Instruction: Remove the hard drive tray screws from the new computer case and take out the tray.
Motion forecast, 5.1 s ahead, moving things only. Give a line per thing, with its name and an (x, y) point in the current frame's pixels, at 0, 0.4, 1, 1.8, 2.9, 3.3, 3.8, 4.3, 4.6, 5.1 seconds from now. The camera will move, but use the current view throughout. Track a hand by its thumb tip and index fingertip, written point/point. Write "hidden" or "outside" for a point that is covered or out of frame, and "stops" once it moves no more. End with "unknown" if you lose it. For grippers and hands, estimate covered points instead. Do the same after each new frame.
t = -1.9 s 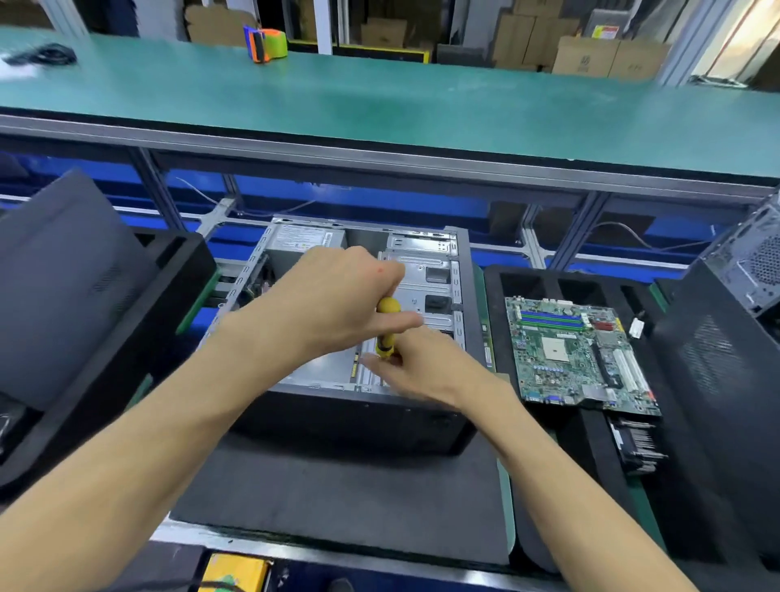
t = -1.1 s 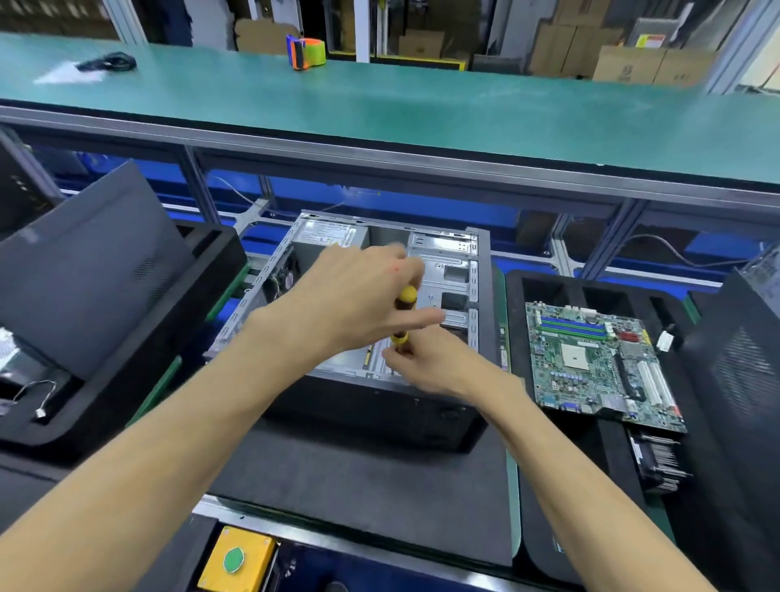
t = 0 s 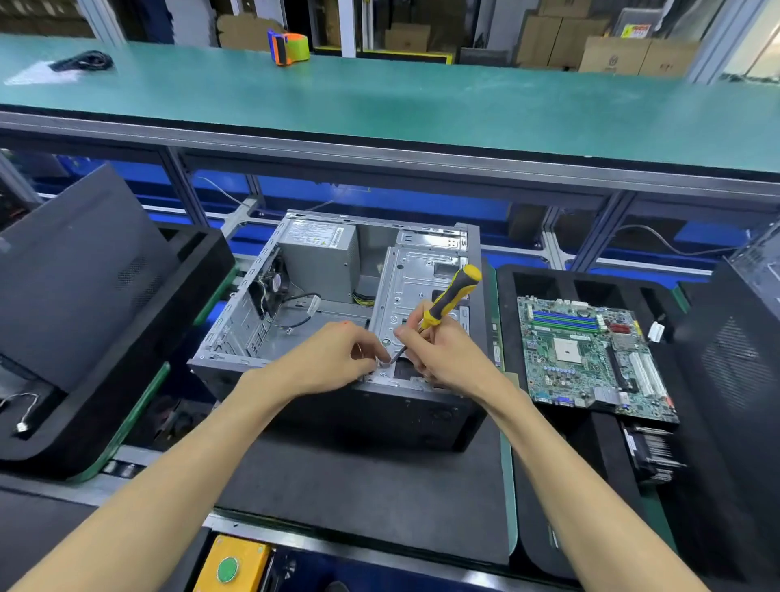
yellow and gray screwdriver: (435, 315) (408, 318) (404, 315) (467, 281) (506, 283) (475, 297) (443, 325) (442, 331) stops
left hand: (374, 363)/(388, 362) (366, 349)/(385, 357) (375, 367)/(379, 374) (405, 332)/(410, 328) (416, 290)/(420, 254) (421, 284)/(430, 269) (457, 310)/(452, 312) (454, 317)/(455, 316) (448, 319)/(447, 317) (447, 325)/(443, 320)
right hand: (396, 328)/(411, 336) (378, 344)/(393, 344) (385, 356)/(375, 365) (426, 311)/(420, 312) (466, 308)/(459, 309) (445, 327)/(445, 326) (429, 350)/(425, 362) (428, 353)/(421, 363) stops

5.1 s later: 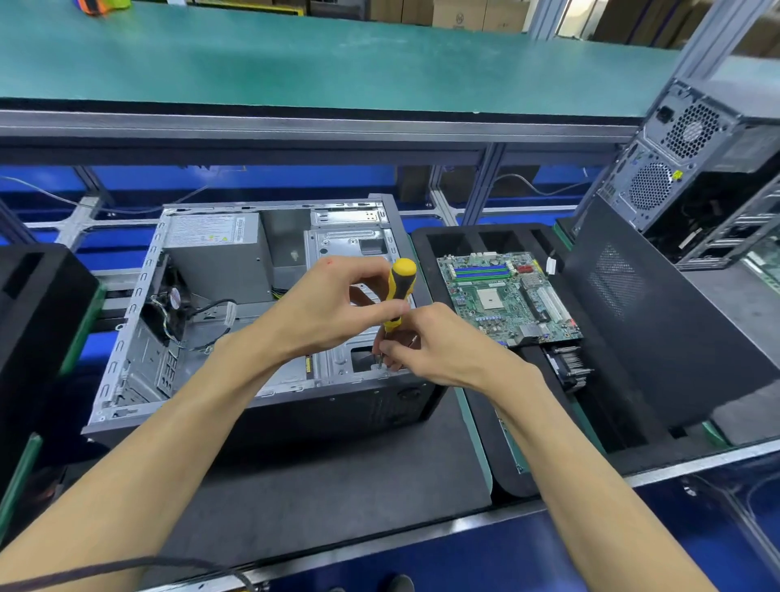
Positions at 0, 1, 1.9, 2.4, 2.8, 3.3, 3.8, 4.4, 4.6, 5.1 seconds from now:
yellow and gray screwdriver: (392, 312) (394, 321) (397, 319) (380, 312) (395, 317) (395, 317) (400, 300) (425, 260) (432, 254) (467, 247)
left hand: (407, 305)/(400, 301) (414, 306)/(426, 304) (423, 289)/(429, 282) (425, 265)/(384, 266) (440, 295)/(427, 282) (423, 290)/(403, 283) (356, 311)/(360, 330) (375, 332)/(381, 324) (352, 317)/(367, 311) (343, 273)/(346, 274)
right hand: (383, 341)/(379, 352) (370, 338)/(392, 358) (373, 346)/(411, 360) (366, 338)/(374, 335) (373, 346)/(375, 337) (378, 342)/(385, 345) (377, 328)/(377, 327) (387, 288)/(390, 284) (394, 277)/(395, 274) (433, 271)/(435, 269)

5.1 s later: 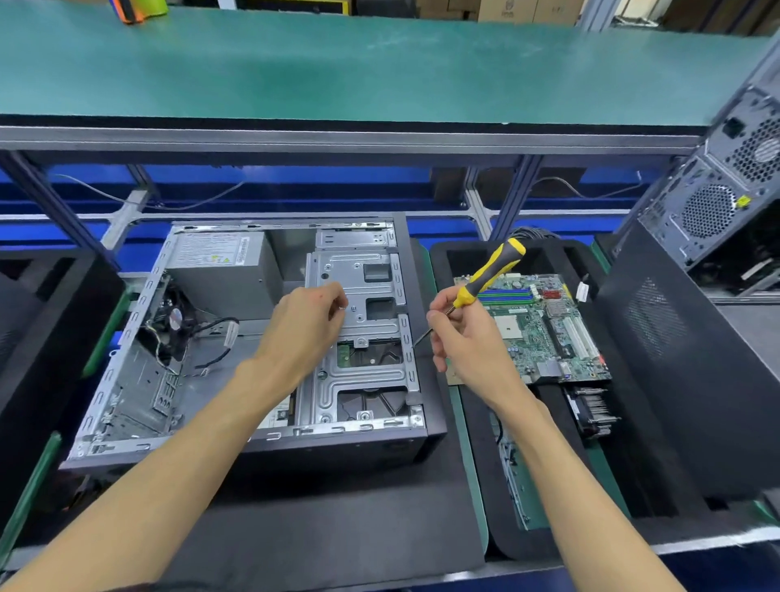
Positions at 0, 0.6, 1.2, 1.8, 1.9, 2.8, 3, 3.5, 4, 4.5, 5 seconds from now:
yellow and gray screwdriver: (470, 290) (451, 295) (450, 294) (493, 297) (547, 307) (644, 426) (619, 352) (406, 269) (394, 291) (400, 289) (407, 294)
left hand: (339, 306)/(342, 306) (350, 311)/(368, 292) (346, 301)/(354, 302) (407, 313)/(414, 309) (468, 325)/(477, 317) (537, 438)/(554, 448) (530, 376)/(552, 381) (289, 315)/(289, 315) (302, 364)/(316, 379) (302, 363)/(321, 381) (305, 367)/(323, 377)
right hand: (431, 313)/(432, 314) (412, 319)/(414, 318) (412, 318)/(414, 317) (452, 316)/(450, 315) (501, 316)/(495, 316) (600, 418)/(588, 422) (569, 348)/(555, 349) (380, 274)/(364, 295) (381, 302)/(374, 323) (385, 297)/(378, 318) (406, 295)/(387, 293)

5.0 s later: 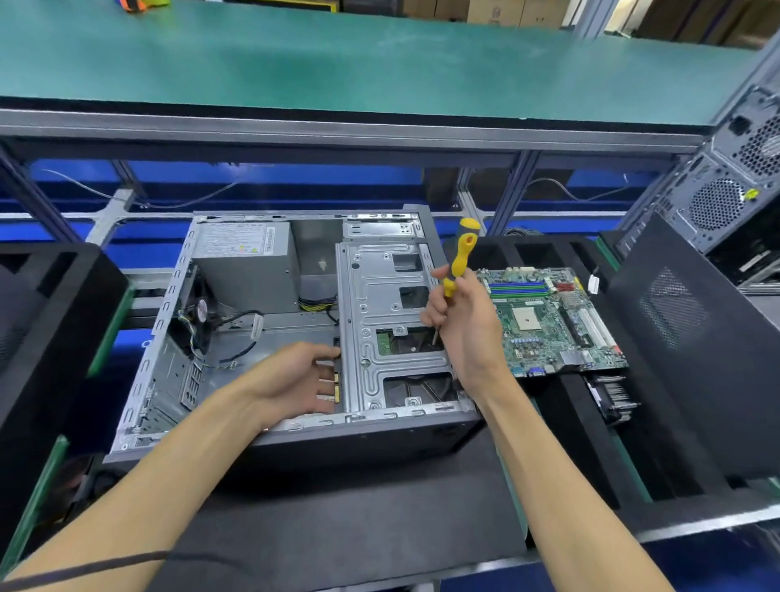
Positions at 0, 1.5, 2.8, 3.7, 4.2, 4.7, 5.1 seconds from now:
yellow and gray screwdriver: (453, 278) (395, 267) (371, 286) (369, 280) (359, 279) (368, 279) (366, 285)
left hand: (345, 355)/(364, 365) (353, 322)/(361, 331) (411, 252)/(373, 245) (367, 253)/(401, 257) (384, 258)/(355, 255) (370, 286)/(363, 279) (374, 297)/(369, 273)
right hand: (453, 279)/(433, 278) (382, 279)/(394, 286) (347, 301)/(390, 325) (354, 289)/(370, 304) (350, 290)/(346, 292) (407, 310)/(386, 301) (393, 316)/(379, 315)

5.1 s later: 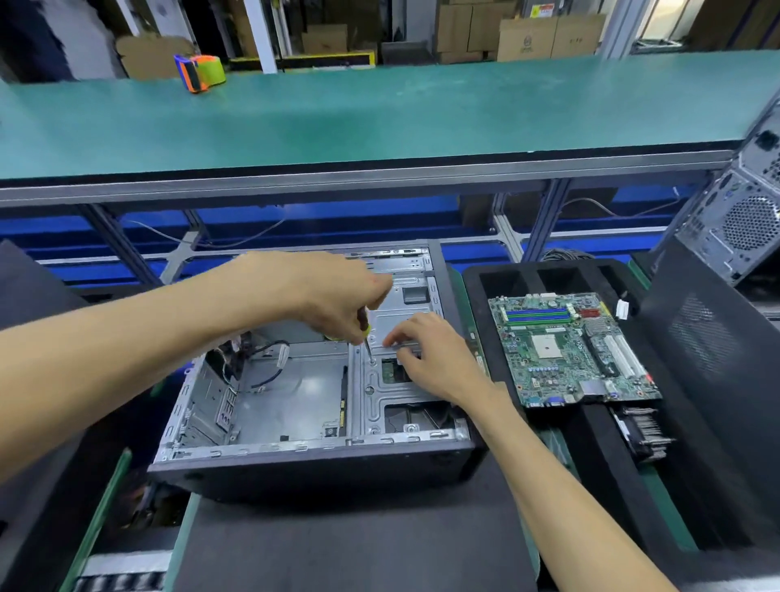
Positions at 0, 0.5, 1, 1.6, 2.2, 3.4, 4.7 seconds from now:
yellow and gray screwdriver: (363, 320) (358, 323) (363, 317) (357, 328) (391, 309) (384, 320) (436, 302)
left hand: (370, 331)/(366, 309) (364, 320)/(361, 311) (373, 324)/(356, 315) (370, 300)/(348, 312) (398, 315)/(396, 293) (398, 300)/(392, 289) (367, 359)/(373, 358)
right hand: (396, 347)/(384, 346) (400, 344)/(386, 342) (401, 347)/(387, 342) (358, 360)/(367, 346) (365, 334)/(388, 358) (367, 334)/(392, 348) (404, 304)/(395, 335)

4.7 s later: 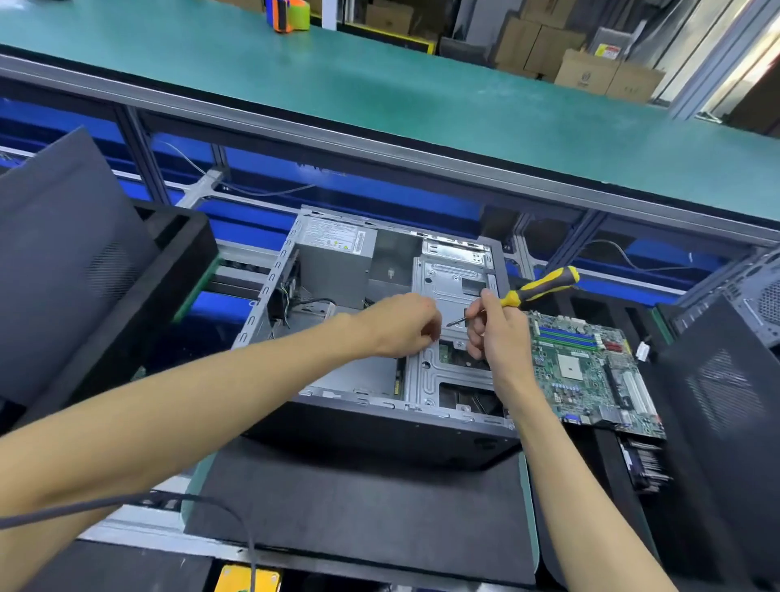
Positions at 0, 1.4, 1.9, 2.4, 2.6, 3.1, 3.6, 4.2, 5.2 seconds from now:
yellow and gray screwdriver: (517, 297) (529, 317) (528, 318) (532, 318) (586, 332) (726, 450) (645, 339) (464, 334) (549, 311)
hard drive with green circuit board: (455, 356) (455, 356) (455, 356) (455, 356) (455, 356) (455, 356) (430, 361) (400, 367) (471, 285)
left hand: (428, 335)/(431, 336) (442, 339)/(430, 332) (440, 346)/(432, 334) (439, 325)/(437, 326) (481, 316)/(489, 315) (599, 471)/(608, 468) (543, 313)/(565, 316) (388, 327)/(383, 347) (436, 234)/(443, 263)
right hand: (482, 292)/(469, 318) (498, 312)/(478, 341) (495, 311)/(477, 342) (498, 313)/(483, 342) (548, 317)/(531, 331) (683, 431)/(654, 451) (610, 317)/(584, 313) (450, 329)/(442, 328) (515, 276)/(517, 323)

